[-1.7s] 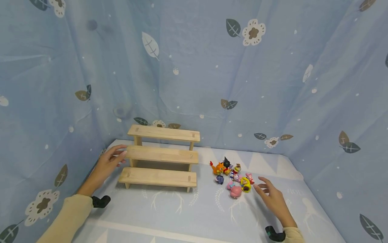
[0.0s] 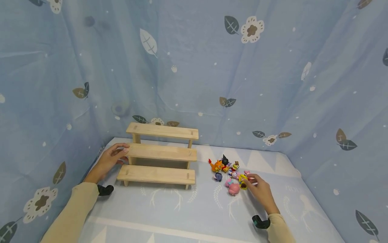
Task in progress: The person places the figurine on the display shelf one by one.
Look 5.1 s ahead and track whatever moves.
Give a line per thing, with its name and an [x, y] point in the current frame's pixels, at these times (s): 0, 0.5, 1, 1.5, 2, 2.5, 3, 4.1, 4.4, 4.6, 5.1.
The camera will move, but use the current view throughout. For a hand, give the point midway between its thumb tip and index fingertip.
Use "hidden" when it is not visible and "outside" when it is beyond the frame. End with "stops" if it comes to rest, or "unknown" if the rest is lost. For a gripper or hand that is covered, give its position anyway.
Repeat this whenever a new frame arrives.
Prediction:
yellow hooded figurine: [243, 181] [244, 181] [243, 184] [247, 180] [244, 171] [235, 161] [224, 156] [187, 143] [179, 139] [172, 139] [158, 132]
right hand: [245, 179] [241, 179] [240, 183] [243, 178] [242, 168] [232, 160] [220, 154] [184, 142] [175, 138] [168, 137] [154, 131]

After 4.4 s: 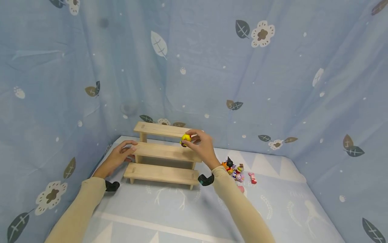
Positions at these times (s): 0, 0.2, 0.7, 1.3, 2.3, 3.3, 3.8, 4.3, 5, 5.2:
yellow hooded figurine: [186, 140] [179, 139] [165, 132] [156, 127] [152, 124] stops
right hand: [183, 138] [175, 137] [161, 131] [152, 125] [147, 122] [173, 127] [199, 135] [224, 155] [237, 177] [238, 180]

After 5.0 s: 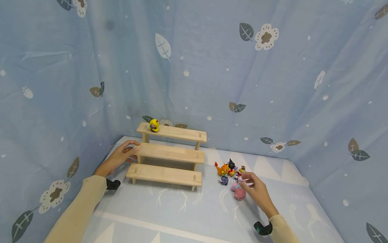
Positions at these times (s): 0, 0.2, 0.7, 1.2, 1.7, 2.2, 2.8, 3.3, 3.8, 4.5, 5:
pink big-headed figurine: [239, 193] [239, 193] [239, 193] [238, 192] [239, 191] [237, 191] [238, 190] [239, 186] [241, 187] [240, 180] [237, 174]
right hand: [239, 179] [239, 182] [236, 187] [234, 190] [235, 192] [232, 194] [234, 192] [236, 185] [237, 187] [238, 178] [234, 173]

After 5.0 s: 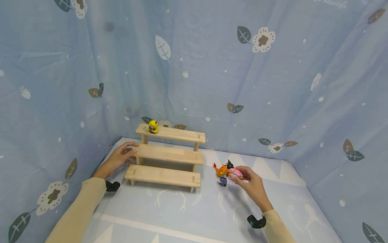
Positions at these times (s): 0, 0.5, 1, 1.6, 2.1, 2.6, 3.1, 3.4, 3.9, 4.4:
pink big-headed figurine: [235, 174] [231, 170] [225, 165] [220, 161] [215, 158] [208, 152] [201, 148] [196, 145] [189, 139] [181, 133]
right hand: [232, 173] [228, 169] [222, 164] [216, 160] [211, 157] [205, 152] [197, 147] [193, 144] [184, 138] [177, 133]

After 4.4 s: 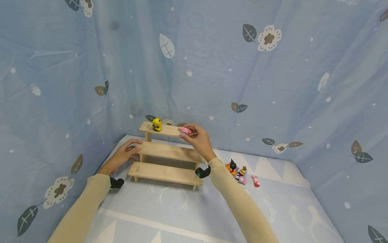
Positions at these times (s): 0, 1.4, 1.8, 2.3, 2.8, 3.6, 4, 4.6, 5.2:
pink big-headed figurine: [185, 132] [178, 127] stops
orange flame-tailed figurine: [229, 167] [229, 167] [229, 167] [229, 167] [229, 167] [227, 165] [229, 164] [232, 159] [234, 162]
right hand: [181, 131] [177, 126] [197, 129] [211, 140] [222, 158] [224, 168] [224, 169] [225, 163] [227, 164]

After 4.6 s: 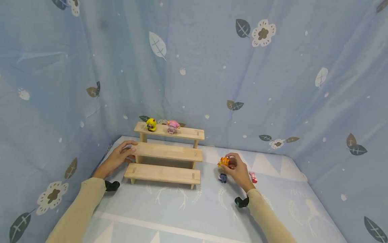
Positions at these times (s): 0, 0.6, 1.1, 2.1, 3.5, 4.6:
orange flame-tailed figurine: [224, 162] [226, 164] [224, 162] [219, 151] [201, 130] [191, 129]
right hand: [222, 162] [224, 162] [221, 160] [216, 149] [197, 128] [186, 128]

